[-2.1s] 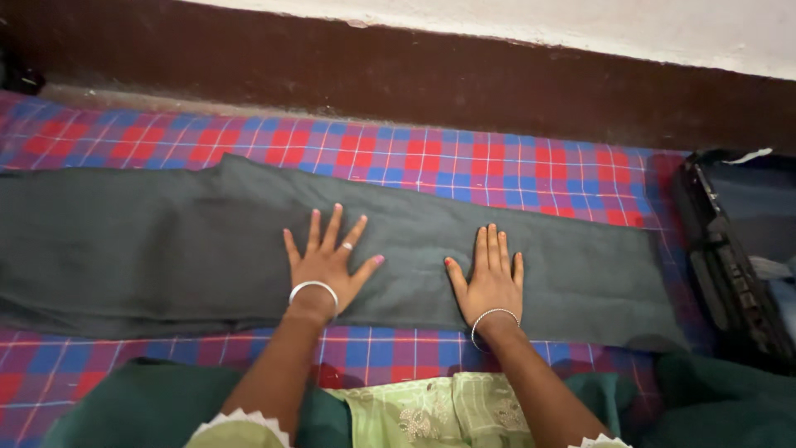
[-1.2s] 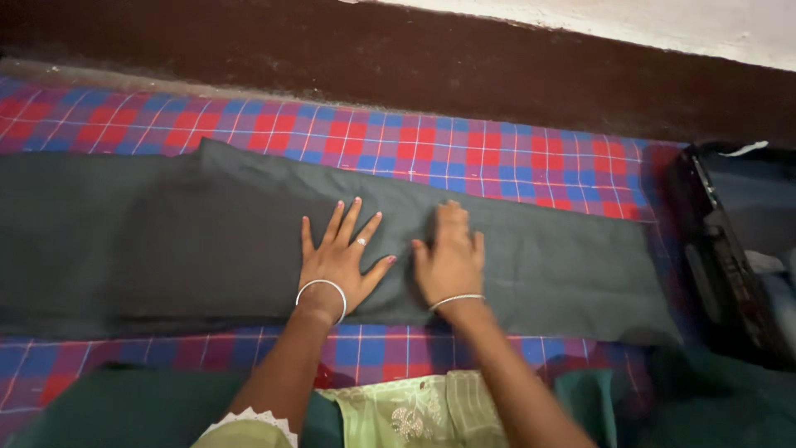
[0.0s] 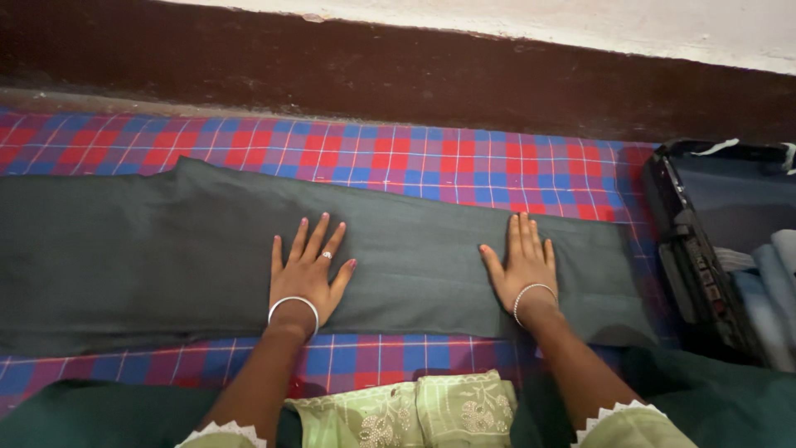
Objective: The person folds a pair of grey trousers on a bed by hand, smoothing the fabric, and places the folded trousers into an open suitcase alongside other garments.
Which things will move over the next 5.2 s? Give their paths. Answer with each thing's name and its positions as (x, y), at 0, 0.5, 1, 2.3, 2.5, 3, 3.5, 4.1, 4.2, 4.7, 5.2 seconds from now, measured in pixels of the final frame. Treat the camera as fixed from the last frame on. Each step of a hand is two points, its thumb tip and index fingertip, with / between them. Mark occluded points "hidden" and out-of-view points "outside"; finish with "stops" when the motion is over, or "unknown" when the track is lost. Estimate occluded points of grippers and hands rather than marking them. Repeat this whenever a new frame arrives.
grey trousers: (267, 259) (267, 259) (286, 251) (315, 253) (311, 256) stops
left hand: (353, 263)/(341, 223) (354, 264)/(337, 226) (357, 253)/(345, 226) (445, 250)/(435, 221) (413, 236)/(398, 197) (392, 252)/(395, 227) (390, 256)/(386, 230) (387, 254)/(375, 227) (384, 255)/(370, 230) (385, 263)/(381, 237) (401, 315)/(375, 233)
right hand: (482, 248)/(517, 213) (549, 250)/(592, 228) (562, 239)/(596, 216) (495, 250)/(525, 211) (448, 268)/(466, 225) (457, 272)/(480, 229) (486, 231)/(524, 196) (490, 242)/(538, 218) (491, 251)/(542, 227) (499, 275)/(556, 256) (439, 301)/(489, 264)

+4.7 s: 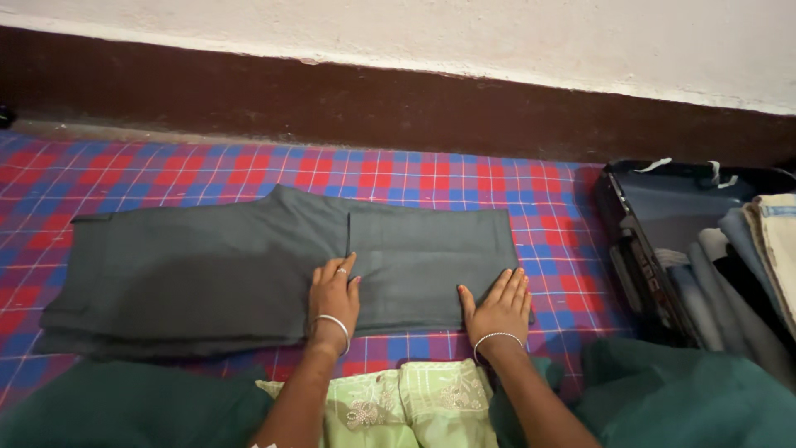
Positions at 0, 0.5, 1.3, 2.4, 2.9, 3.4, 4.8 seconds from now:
grey trousers: (292, 271) (292, 271) (292, 271) (427, 281) (369, 288) (334, 293) (369, 273)
left hand: (357, 279)/(354, 255) (371, 325)/(349, 252) (366, 331)/(344, 248) (495, 330)/(466, 273) (353, 223)/(385, 235) (271, 261)/(269, 256) (365, 302)/(327, 251)
right hand: (463, 288)/(513, 270) (407, 312)/(452, 278) (379, 259)/(399, 218) (643, 215)/(635, 215) (404, 238)/(403, 227) (419, 278)/(428, 255) (410, 301)/(429, 257)

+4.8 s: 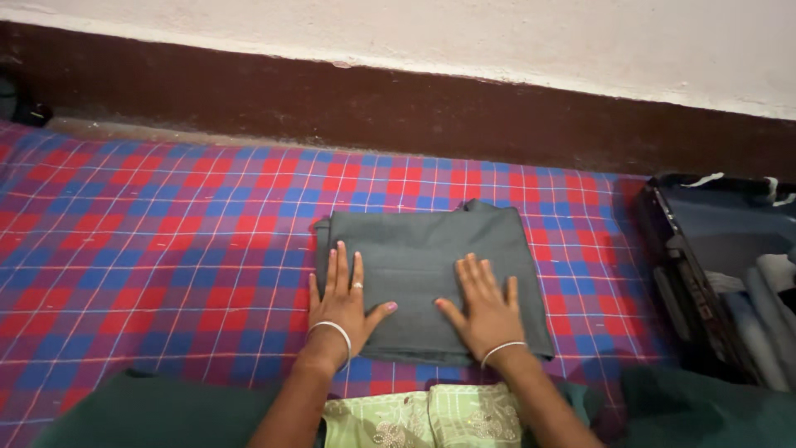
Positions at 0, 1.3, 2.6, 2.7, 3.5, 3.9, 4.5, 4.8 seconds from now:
left hand: (393, 308)/(356, 255) (397, 302)/(373, 251) (384, 278)/(358, 233) (379, 272)/(348, 227) (366, 279)/(335, 237) (383, 288)/(353, 242) (401, 293)/(381, 251) (408, 295)/(384, 252)
right hand: (438, 308)/(457, 264) (447, 303)/(471, 264) (423, 305)/(437, 262) (421, 295)/(438, 252) (453, 284)/(491, 257) (452, 302)/(492, 276) (411, 310)/(432, 267) (407, 312)/(425, 269)

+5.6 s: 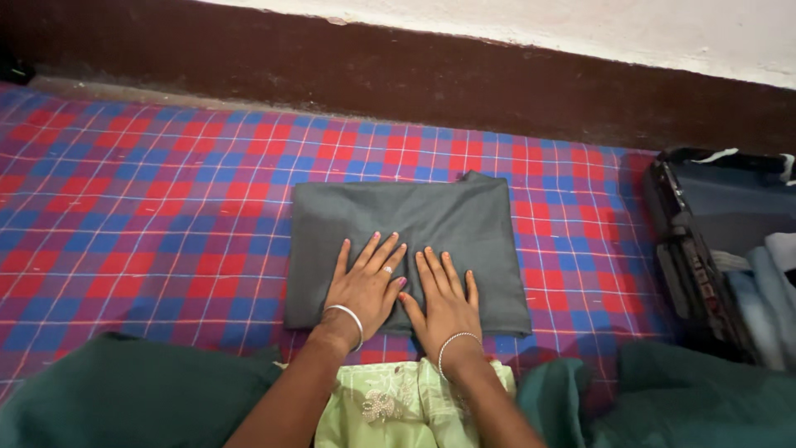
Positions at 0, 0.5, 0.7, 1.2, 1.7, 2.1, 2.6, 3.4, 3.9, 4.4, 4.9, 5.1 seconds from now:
left hand: (401, 281)/(402, 245) (401, 279)/(403, 243) (401, 279)/(403, 243) (373, 244)/(340, 197) (357, 227)/(304, 196) (362, 243)/(312, 207) (369, 248)/(322, 211) (388, 258)/(370, 216) (387, 259)/(368, 217) (393, 261)/(370, 218) stops
right hand: (403, 296)/(422, 254) (406, 292)/(422, 252) (405, 291)/(423, 251) (425, 255)/(450, 213) (457, 247)/(492, 214) (459, 262)/(489, 230) (462, 266)/(488, 234) (453, 261)/(480, 227) (451, 261)/(481, 227) (454, 261)/(483, 228) stops

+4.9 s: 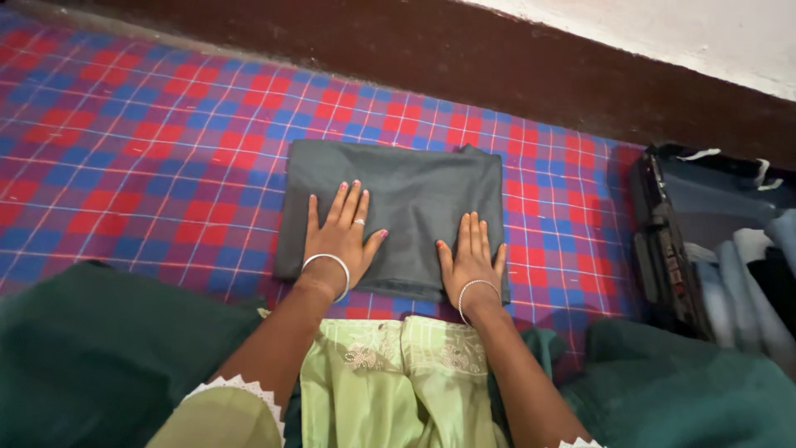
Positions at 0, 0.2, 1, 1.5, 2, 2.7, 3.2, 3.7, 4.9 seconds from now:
grey trousers: (393, 220) (393, 220) (393, 220) (393, 220) (393, 220) (393, 220) (410, 218) (439, 235) outside
left hand: (383, 233)/(364, 190) (383, 230)/(363, 185) (365, 205)/(323, 163) (361, 210)/(317, 171) (362, 212)/(319, 173) (369, 205)/(319, 166) (355, 205)/(292, 175) (354, 200)/(353, 206) outside
right hand: (441, 243)/(470, 215) (440, 242)/(471, 213) (439, 215)/(479, 188) (443, 233)/(476, 205) (443, 235)/(475, 207) (443, 238)/(463, 202) (455, 238)/(492, 205) (525, 244)/(527, 230) outside

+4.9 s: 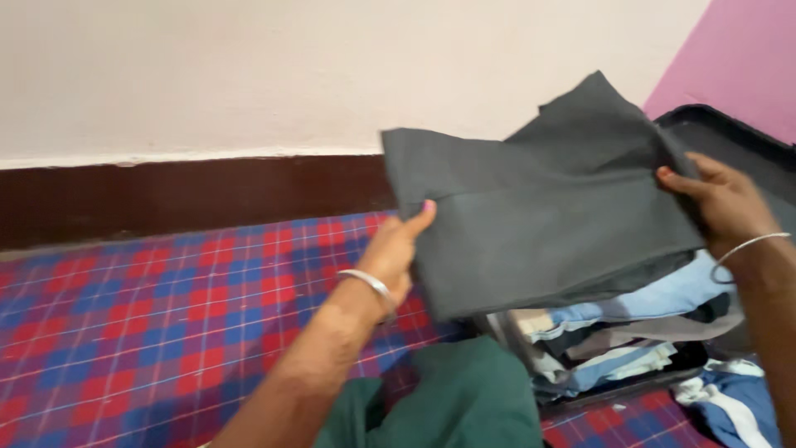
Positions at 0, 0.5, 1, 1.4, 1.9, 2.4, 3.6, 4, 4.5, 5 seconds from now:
grey trousers: (547, 212) (591, 240) (588, 237) (565, 232) (565, 232) hidden hidden hidden hidden hidden
left hand: (430, 204)/(445, 211) (541, 240)/(542, 241) (472, 254)/(478, 251) (295, 252)/(313, 249) (55, 342)/(85, 334) outside outside outside outside outside
right hand: (659, 175)/(651, 160) (629, 215)/(641, 190) (543, 243)/(558, 217) (433, 242)/(456, 209) (195, 337)/(224, 282) (21, 406)/(41, 348) outside outside outside outside

